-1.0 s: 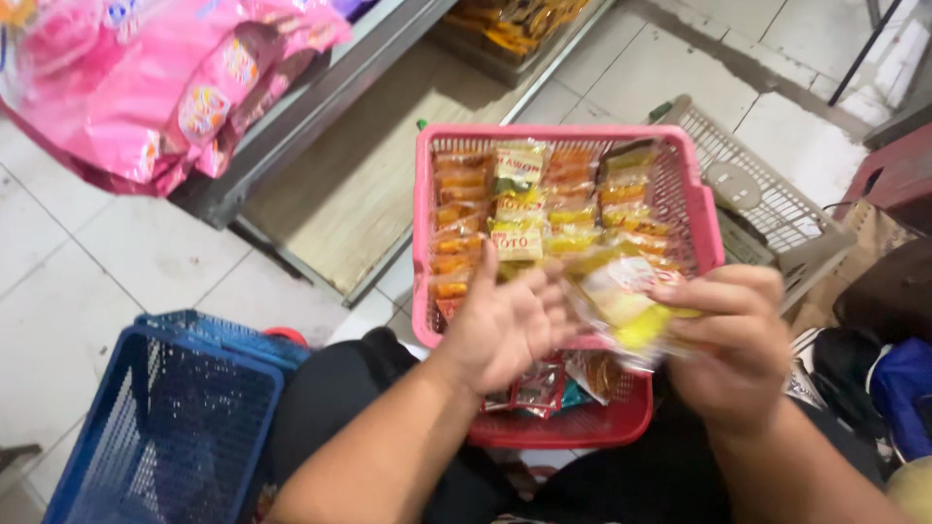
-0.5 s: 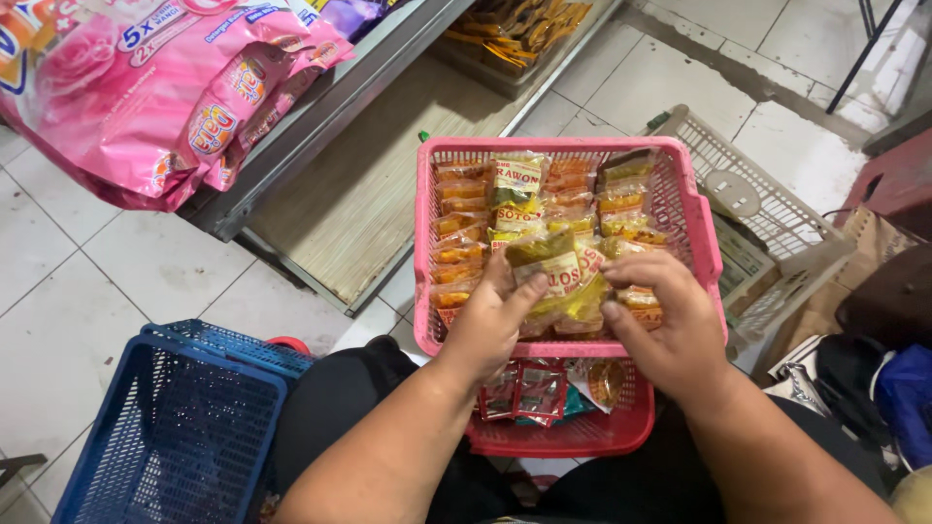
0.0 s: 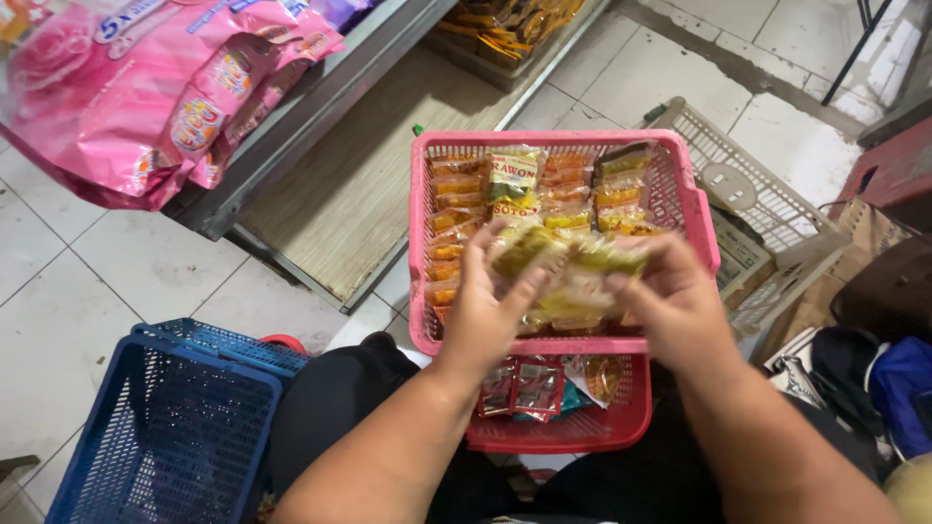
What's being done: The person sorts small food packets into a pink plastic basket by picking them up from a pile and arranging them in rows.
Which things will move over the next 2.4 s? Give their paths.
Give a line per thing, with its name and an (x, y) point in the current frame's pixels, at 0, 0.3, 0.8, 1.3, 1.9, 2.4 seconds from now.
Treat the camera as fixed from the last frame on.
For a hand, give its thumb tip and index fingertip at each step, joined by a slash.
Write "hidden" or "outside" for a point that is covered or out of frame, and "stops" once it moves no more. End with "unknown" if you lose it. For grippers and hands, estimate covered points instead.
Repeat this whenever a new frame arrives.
yellow SOTO seasoning packet: (534, 259) (501, 254) (517, 256) stops
olive-yellow seasoning packet with cream label: (607, 268) (666, 261) (619, 271) (604, 277) (606, 284) (612, 273)
left hand: (543, 274)/(508, 219) (498, 258)/(468, 214) (513, 262)/(484, 216) stops
right hand: (614, 282)/(626, 259) (682, 237)/(690, 212) (602, 295)/(616, 268) (591, 306)/(600, 257) (600, 277)/(596, 258) (598, 311)/(598, 291)

